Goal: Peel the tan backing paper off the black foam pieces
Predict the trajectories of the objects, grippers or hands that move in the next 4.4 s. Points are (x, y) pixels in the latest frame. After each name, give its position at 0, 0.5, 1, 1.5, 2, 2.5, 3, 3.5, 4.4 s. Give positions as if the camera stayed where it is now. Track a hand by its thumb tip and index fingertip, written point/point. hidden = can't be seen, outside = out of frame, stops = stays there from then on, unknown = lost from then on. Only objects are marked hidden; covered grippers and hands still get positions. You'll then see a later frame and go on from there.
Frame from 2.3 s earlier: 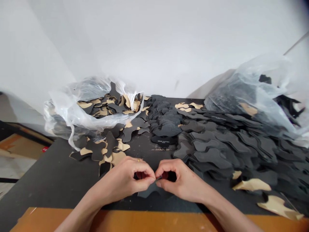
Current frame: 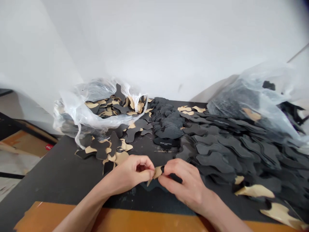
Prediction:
black foam piece: (159, 172) (160, 172) (153, 176) (151, 180) (154, 167) (157, 163) (159, 175) (156, 178) (156, 177)
tan backing paper: (156, 173) (157, 171) (151, 170) (151, 172) (154, 173) (157, 174) (157, 190) stops
left hand: (152, 174)/(152, 177) (150, 176)/(150, 182) (144, 168)/(144, 171) (147, 164)/(147, 166) (154, 170)/(155, 162) (155, 167)/(155, 161) (152, 180)/(152, 182) (149, 186)/(154, 181) (148, 186)/(153, 178)
right hand: (164, 177)/(165, 181) (162, 176)/(162, 182) (166, 176)/(161, 181) (167, 177)/(166, 181) (165, 169)/(167, 169) (162, 168)/(166, 163) (161, 182)/(161, 173) (166, 185)/(158, 179) (165, 184)/(159, 176)

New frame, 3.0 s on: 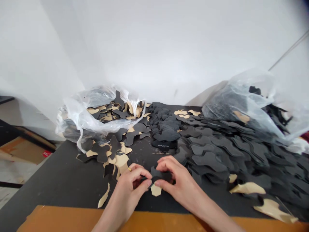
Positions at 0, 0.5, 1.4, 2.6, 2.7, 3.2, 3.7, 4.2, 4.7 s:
left hand: (150, 180)/(151, 183) (148, 187)/(153, 182) (147, 186)/(152, 179) (145, 187)/(152, 183) (145, 187)/(152, 183) (146, 187)/(153, 178) (146, 187)/(153, 178) (147, 186)/(156, 173) (148, 185)/(154, 170)
right hand: (160, 182)/(159, 173) (164, 185)/(157, 180) (163, 184)/(157, 176) (166, 187)/(157, 181) (166, 188)/(158, 181) (165, 185)/(158, 177) (163, 183)/(157, 175) stops

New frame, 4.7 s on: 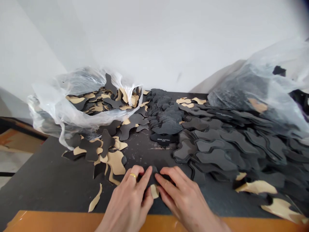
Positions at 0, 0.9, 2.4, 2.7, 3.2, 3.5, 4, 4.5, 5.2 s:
black foam piece: (154, 177) (160, 178) (156, 176) (148, 178) (151, 185) (152, 182) (158, 180) stops
tan backing paper: (154, 191) (155, 189) (157, 178) (154, 174) (145, 178) (185, 166) (188, 165) stops
left hand: (145, 185)/(152, 168) (149, 188)/(154, 186) (149, 174)/(151, 180) (150, 185)/(154, 178) (146, 176)/(152, 178) (148, 178)/(153, 180) (148, 181)/(157, 180) stops
right hand: (163, 184)/(155, 176) (170, 190)/(162, 172) (171, 185)/(164, 183) (162, 178)/(156, 181) (163, 177)/(158, 184) (191, 176)/(186, 167) (173, 185)/(162, 183) (176, 191)/(163, 185) (173, 193)/(162, 184)

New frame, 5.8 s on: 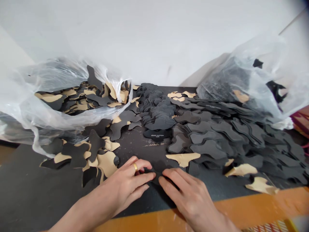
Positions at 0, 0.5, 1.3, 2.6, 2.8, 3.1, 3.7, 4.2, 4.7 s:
dark wavy base cutout: hidden hidden hidden hidden hidden (159, 136) (159, 136) (153, 138) (145, 177)
left hand: (145, 182)/(156, 178) (146, 185)/(157, 180) (146, 185)/(158, 180) (146, 188)/(151, 169) (143, 190)/(153, 168) (148, 191)/(157, 170) (114, 151)/(115, 142) (108, 144)/(110, 142) (110, 167)/(111, 157)
right hand: (170, 185)/(159, 181) (169, 181)/(159, 181) (169, 187)/(161, 183) (167, 185)/(163, 183) (165, 183)/(163, 169) (164, 187)/(165, 184) (237, 130)/(249, 110) (163, 139)/(159, 143) (152, 168)/(145, 157)

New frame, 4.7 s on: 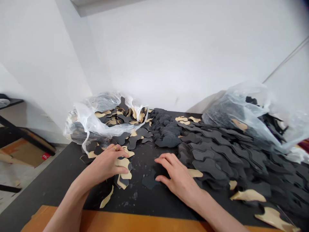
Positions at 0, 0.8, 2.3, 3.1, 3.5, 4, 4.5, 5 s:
dark wavy base cutout: (154, 179) (163, 176) stops
black foam piece with tan backing: hidden (131, 139) (163, 166) (161, 174) (161, 173) (159, 174) (161, 177) (163, 177)
left hand: (128, 168)/(129, 161) (125, 138)/(123, 140) (158, 163)/(157, 167) (156, 175)/(154, 176) (156, 172)/(156, 172) (159, 167)/(156, 164) (158, 168)/(158, 168) (159, 167)/(162, 165)
right hand: (159, 177)/(154, 165) (164, 169)/(160, 168) (166, 162)/(166, 158) (163, 171)/(164, 167) (164, 170)/(166, 167) (162, 168)/(163, 173) (162, 172)/(164, 176) (163, 170)/(167, 174)

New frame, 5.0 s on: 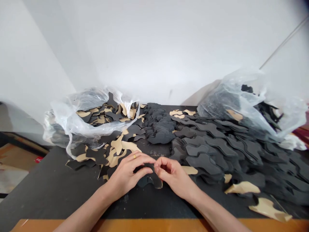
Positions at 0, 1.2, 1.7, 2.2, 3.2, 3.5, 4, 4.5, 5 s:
black foam piece with tan backing: (154, 177) (152, 165) (151, 168) (151, 169) (153, 166) stops
left hand: (150, 167)/(153, 164) (148, 167)/(149, 174) (147, 170)/(147, 176) (147, 171)/(146, 177) (149, 166)/(151, 169) (148, 167)/(152, 171) (148, 167)/(152, 171) (147, 169)/(151, 172) (150, 165)/(149, 166)
right hand: (154, 169)/(158, 174) (158, 167)/(155, 170) (155, 169)/(152, 171) (155, 170)/(151, 171) (156, 166)/(155, 172) (155, 167)/(154, 174) (156, 167)/(154, 173) (156, 169)/(155, 175) (154, 166)/(155, 168)

